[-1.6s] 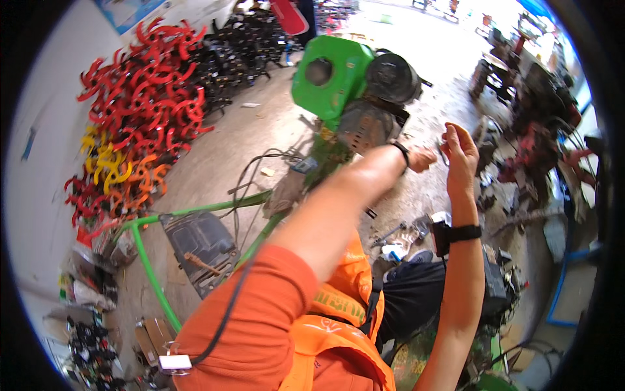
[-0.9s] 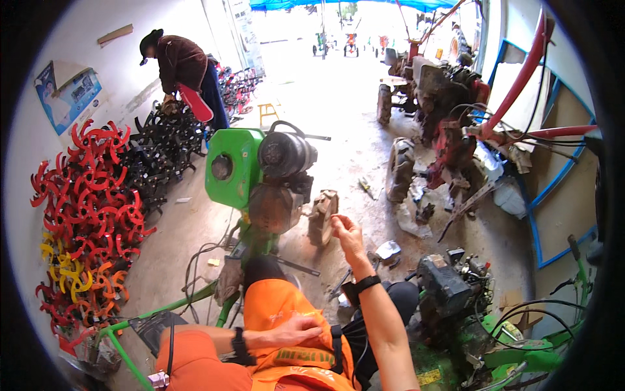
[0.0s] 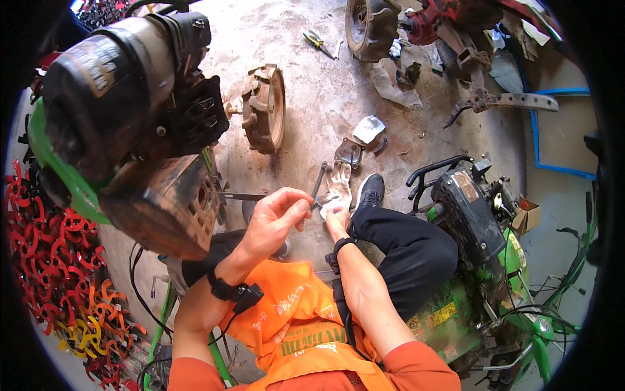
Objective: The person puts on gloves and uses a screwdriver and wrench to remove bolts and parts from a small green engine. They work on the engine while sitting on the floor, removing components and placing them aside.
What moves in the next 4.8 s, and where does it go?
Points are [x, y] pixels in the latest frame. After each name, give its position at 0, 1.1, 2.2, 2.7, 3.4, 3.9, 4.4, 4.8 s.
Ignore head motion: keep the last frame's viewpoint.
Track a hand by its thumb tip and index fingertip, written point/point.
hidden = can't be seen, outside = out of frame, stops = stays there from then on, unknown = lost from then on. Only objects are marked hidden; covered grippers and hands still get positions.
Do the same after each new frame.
white work glove with dark blue cuff: [338, 189] [315, 264] [307, 235] [295, 224] [299, 190] hidden hidden hidden
white work glove with bright blue cuff: [332, 210] [332, 210] [332, 210] [332, 210] [332, 210] [332, 210] [332, 205] [327, 155]
left hand: [304, 203]/[310, 201] [332, 206]/[332, 187] [329, 204]/[331, 187] [315, 163]/[316, 131] [299, 121]/[297, 103] [310, 179]/[313, 173] [303, 189]/[309, 185] [285, 170]/[290, 166]
right hand: [327, 208]/[334, 210] [349, 187]/[339, 185] [295, 200]/[306, 192] [279, 224]/[284, 220] [296, 188]/[290, 186] [334, 178]/[328, 182] [314, 227]/[322, 212] [326, 180]/[325, 168]

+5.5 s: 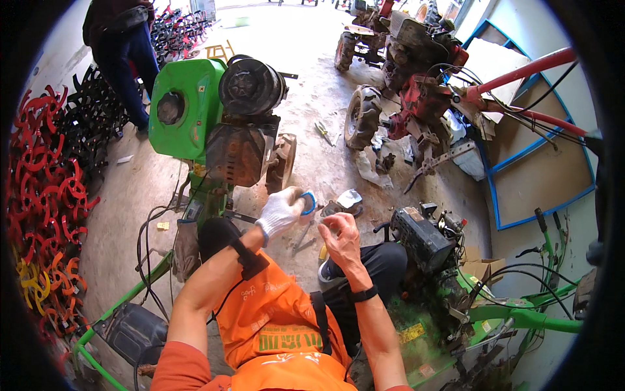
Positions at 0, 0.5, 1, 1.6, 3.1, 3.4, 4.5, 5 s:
white work glove with bright blue cuff: [314, 203] [301, 224] [305, 223] hidden [308, 216] [307, 210] hidden hidden
left hand: [303, 198]/[303, 193] [308, 221]/[299, 216] [305, 217]/[302, 213] [311, 208]/[309, 202] [308, 230]/[310, 226] [303, 237]/[303, 234] [293, 221]/[294, 217] [305, 223]/[305, 218]
right hand: [320, 227]/[326, 219] [298, 288]/[307, 276] [276, 351]/[282, 348] [306, 212]/[302, 199] [290, 216]/[283, 211] [299, 193]/[286, 191] [317, 244]/[320, 251] [314, 254]/[320, 257]

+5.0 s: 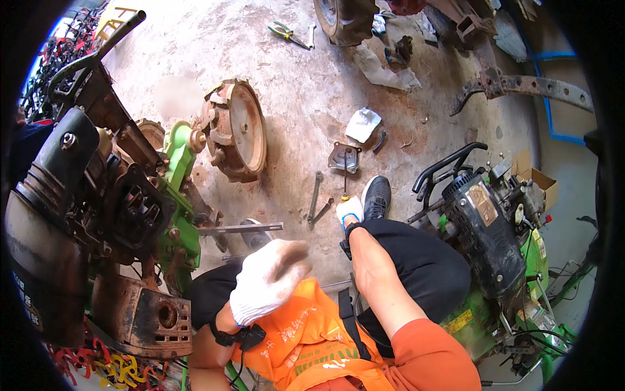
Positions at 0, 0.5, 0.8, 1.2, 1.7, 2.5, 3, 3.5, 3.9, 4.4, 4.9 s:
yellow-handled screwdriver: [345, 188] [317, 164] [288, 181] [263, 212] [269, 256] [325, 168] [427, 141] [424, 165] [319, 137] [307, 220] [315, 191]
long ring wrench: [314, 196] [314, 196] [314, 196] [314, 196] [314, 196] [314, 196] [312, 193] [326, 175] [254, 210] [235, 200] [253, 208]
left hand: [302, 266]/[300, 250] [302, 222]/[275, 186] [299, 224]/[292, 191] [289, 244]/[289, 217] [293, 256]/[300, 245] [295, 199]/[296, 198] [315, 201]/[309, 202] [329, 190]/[323, 187] [262, 227]/[263, 214] [244, 223]/[250, 212] [249, 236]/[256, 228]
right hand: [337, 204]/[346, 203] [304, 177]/[306, 166] [277, 188]/[273, 161] [241, 122]/[236, 123] [231, 120]/[215, 142] [309, 104]/[300, 108] [396, 122]/[386, 115] [374, 109]/[361, 108] [300, 103]/[290, 102] [280, 138]/[273, 146] [307, 160]/[311, 165]

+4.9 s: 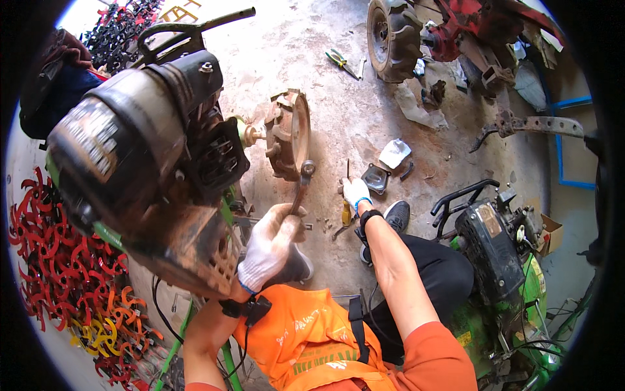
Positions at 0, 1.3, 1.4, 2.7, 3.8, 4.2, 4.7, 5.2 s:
long ring wrench: [300, 195] [308, 182] [305, 181] [288, 160] [289, 181] [291, 186] [293, 164] [299, 168]
short dark wrench: [342, 230] [347, 183] [347, 169] [257, 176] [308, 153] [268, 175] [255, 178] [253, 178]
left hand: [294, 216]/[300, 212] [302, 206]/[309, 203] [300, 203]/[308, 201] [287, 201]/[294, 197] [290, 195]/[299, 193] [292, 195]/[299, 194] [285, 197]/[295, 204] [301, 206]/[302, 202]
right hand: [341, 177]/[343, 183] [348, 194]/[350, 188] [349, 180]/[352, 173] [260, 182]/[255, 187] [339, 154]/[308, 146] [296, 194]/[278, 160] [265, 189]/[254, 179] [256, 188]/[254, 192]

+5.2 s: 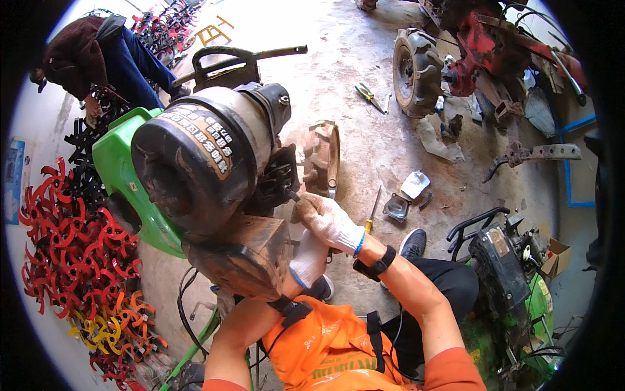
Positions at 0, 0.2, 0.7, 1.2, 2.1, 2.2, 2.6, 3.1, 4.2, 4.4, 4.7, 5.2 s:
long ring wrench: [332, 194] [331, 192] [331, 211] [336, 207] [344, 187] [345, 196] [341, 200] [336, 206] hidden hidden hidden hidden
short dark wrench: [297, 198] [296, 197] [303, 178] [304, 169] [301, 189] [299, 191] [297, 181] hidden [324, 169] [310, 154] [316, 163] [325, 177]
left hand: [331, 228]/[332, 225] [327, 220]/[333, 226] [332, 221]/[339, 221] [337, 221]/[344, 220] [341, 233]/[344, 228] [341, 239]/[343, 224] [341, 224]/[347, 228] [337, 221]/[344, 218] [345, 227]/[351, 223] [348, 232]/[352, 218] [341, 234]/[343, 218] [339, 215]/[349, 214]
right hand: [298, 208]/[294, 212] [293, 208]/[294, 213] [309, 180]/[315, 165] [304, 178]/[301, 157] [303, 192]/[297, 198] [301, 192]/[294, 204] [294, 196]/[299, 201] [309, 147]/[310, 131] [307, 190]/[316, 185] [287, 180]/[304, 165] [283, 171]/[294, 158] [328, 185]/[330, 185]

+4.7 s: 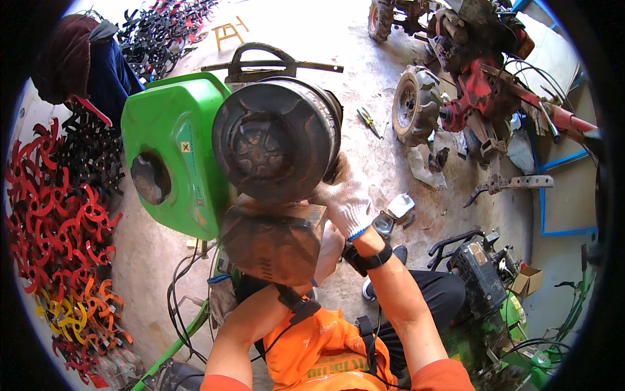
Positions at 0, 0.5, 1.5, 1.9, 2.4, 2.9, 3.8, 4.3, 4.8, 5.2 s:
long ring wrench: hidden hidden [351, 213] [351, 214] [343, 201] [342, 206] [336, 220] [349, 225] [353, 224] [363, 217]
short dark wrench: [336, 169] [339, 183] [322, 167] [336, 171] [312, 199] [311, 200] [301, 205] [307, 188] [311, 148] [359, 158]
left hand: [340, 239]/[342, 225] [345, 219]/[352, 220] [350, 225]/[355, 226] [351, 225]/[355, 226] [338, 231]/[339, 230] [335, 237]/[334, 232] [330, 255]/[336, 248] [349, 232]/[352, 234] [354, 234]/[357, 235] [364, 229]/[367, 231]
right hand: [309, 171]/[318, 161] [343, 190]/[341, 191] [321, 173]/[327, 154] [347, 174]/[353, 173] [317, 208]/[313, 205] [315, 213]/[310, 210] [314, 213]/[305, 224] [315, 187]/[324, 180] [322, 150]/[327, 153] [362, 172]/[354, 170]

